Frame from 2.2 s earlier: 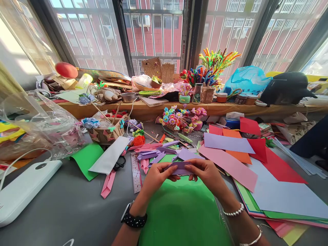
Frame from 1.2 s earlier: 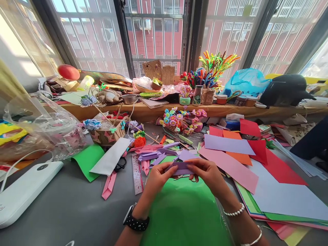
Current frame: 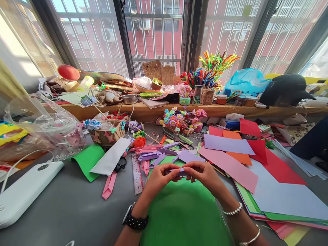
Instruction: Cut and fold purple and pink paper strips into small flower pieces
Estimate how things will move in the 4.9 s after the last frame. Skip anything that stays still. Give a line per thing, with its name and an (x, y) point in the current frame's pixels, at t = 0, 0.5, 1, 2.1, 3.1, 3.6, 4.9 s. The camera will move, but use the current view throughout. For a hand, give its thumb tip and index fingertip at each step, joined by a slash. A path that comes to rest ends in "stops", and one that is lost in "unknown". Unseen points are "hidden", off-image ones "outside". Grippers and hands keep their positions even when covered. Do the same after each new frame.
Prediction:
left hand: (182, 171)/(182, 170) (180, 168)/(180, 168) (177, 165)/(177, 165) (179, 169)/(180, 165) (181, 169)/(182, 169) (180, 169)/(180, 168) (178, 166)/(180, 167)

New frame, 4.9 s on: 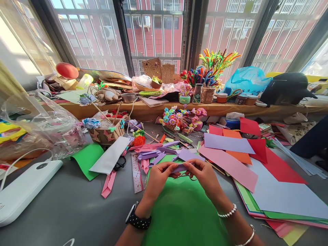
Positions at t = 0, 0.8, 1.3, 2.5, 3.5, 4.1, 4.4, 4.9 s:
folded purple paper strip: (180, 168) (176, 165) (179, 175) (181, 176) (181, 177) (178, 172) (177, 172) (176, 168)
left hand: (178, 165)/(179, 165) (172, 161)/(164, 153) (181, 169)/(170, 153) (181, 170)/(169, 150) (183, 171)/(173, 153) (178, 165)/(167, 151) (177, 164)/(166, 151) (177, 164)/(169, 155)
right hand: (184, 163)/(183, 166) (182, 165)/(181, 171) (183, 166)/(182, 169) (180, 166)/(179, 171) (182, 164)/(181, 171) (179, 172)/(180, 180) (180, 170)/(180, 178) (181, 169)/(180, 175)

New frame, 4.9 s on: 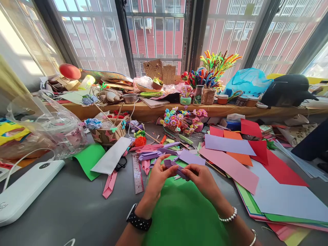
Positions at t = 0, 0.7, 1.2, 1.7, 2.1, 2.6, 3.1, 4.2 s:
folded purple paper strip: (177, 169) (176, 172) (180, 177) (180, 175) (179, 175) (180, 176) (180, 173) (182, 176)
left hand: (178, 165)/(170, 156) (181, 170)/(170, 155) (187, 178)/(184, 170) (186, 174)/(183, 173) (186, 175)/(182, 172) (186, 177)/(184, 181) (185, 172)/(186, 177) (187, 177)/(185, 183)
right hand: (181, 170)/(180, 176) (183, 169)/(182, 178) (184, 170)/(185, 172) (185, 166)/(185, 171) (184, 168)/(185, 170) (185, 167)/(185, 172) stops

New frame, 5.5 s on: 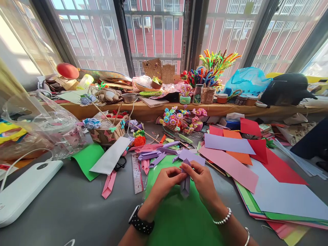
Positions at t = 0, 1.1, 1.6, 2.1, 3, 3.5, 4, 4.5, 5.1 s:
folded purple paper strip: (186, 178) (187, 169) (185, 168) (183, 167) (181, 173) (181, 176) (180, 173) (180, 172) (186, 175)
left hand: (189, 175)/(187, 180) (188, 175)/(188, 182) (185, 173)/(185, 178) (183, 170)/(182, 171) (183, 171)/(187, 178) (187, 179)/(188, 187) (185, 173)/(188, 179) (182, 168)/(182, 170) (188, 174)/(188, 177)
right hand: (184, 164)/(186, 176) (186, 162)/(187, 171) (189, 161)/(187, 169) (188, 162)/(189, 164) (187, 164)/(186, 169) (186, 165)/(185, 171) (186, 162)/(182, 166) (184, 165)/(180, 169) (187, 163)/(184, 171)

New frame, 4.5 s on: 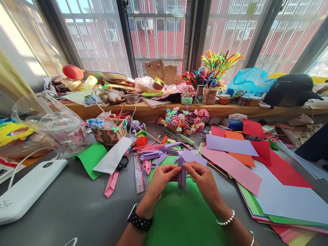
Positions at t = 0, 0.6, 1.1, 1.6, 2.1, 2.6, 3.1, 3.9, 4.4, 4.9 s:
folded purple paper strip: (182, 172) (188, 175) (182, 169) (178, 170) (178, 167) (179, 164) (180, 167) (182, 168) stops
left hand: (183, 168)/(184, 171) (189, 174)/(189, 177) (183, 167)/(180, 173) (183, 168)/(181, 169) (179, 165)/(177, 166) (178, 165)/(177, 162) (178, 165)/(177, 162) (179, 169)/(178, 165) (178, 170)/(178, 166) (181, 169)/(181, 168)

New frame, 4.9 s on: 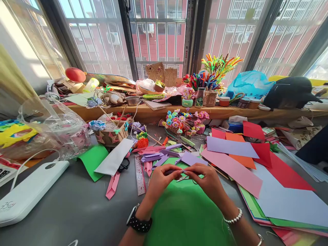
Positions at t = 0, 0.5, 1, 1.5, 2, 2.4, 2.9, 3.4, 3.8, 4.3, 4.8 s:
folded purple paper strip: (182, 172) (182, 174) (182, 171) (182, 170) (182, 169) (181, 169) (182, 170) (182, 172) (182, 169) (181, 167) (176, 165)
left hand: (182, 171)/(182, 171) (181, 173)/(182, 173) (177, 171)/(178, 172) (178, 172)/(179, 169) (177, 170)/(176, 169) (175, 169)/(169, 165) (180, 172)/(174, 159) (181, 173)/(175, 161) (176, 167)/(166, 161) (172, 163)/(161, 158) (176, 164)/(166, 158)
right hand: (186, 172)/(182, 171) (187, 172)/(185, 176) (189, 170)/(188, 173) (189, 170)/(187, 173) (191, 169)/(188, 171) (190, 169)/(188, 172) (189, 170)/(186, 172) (188, 172)/(185, 175) (190, 169)/(186, 171) (192, 166)/(190, 169) (184, 173)/(181, 174)

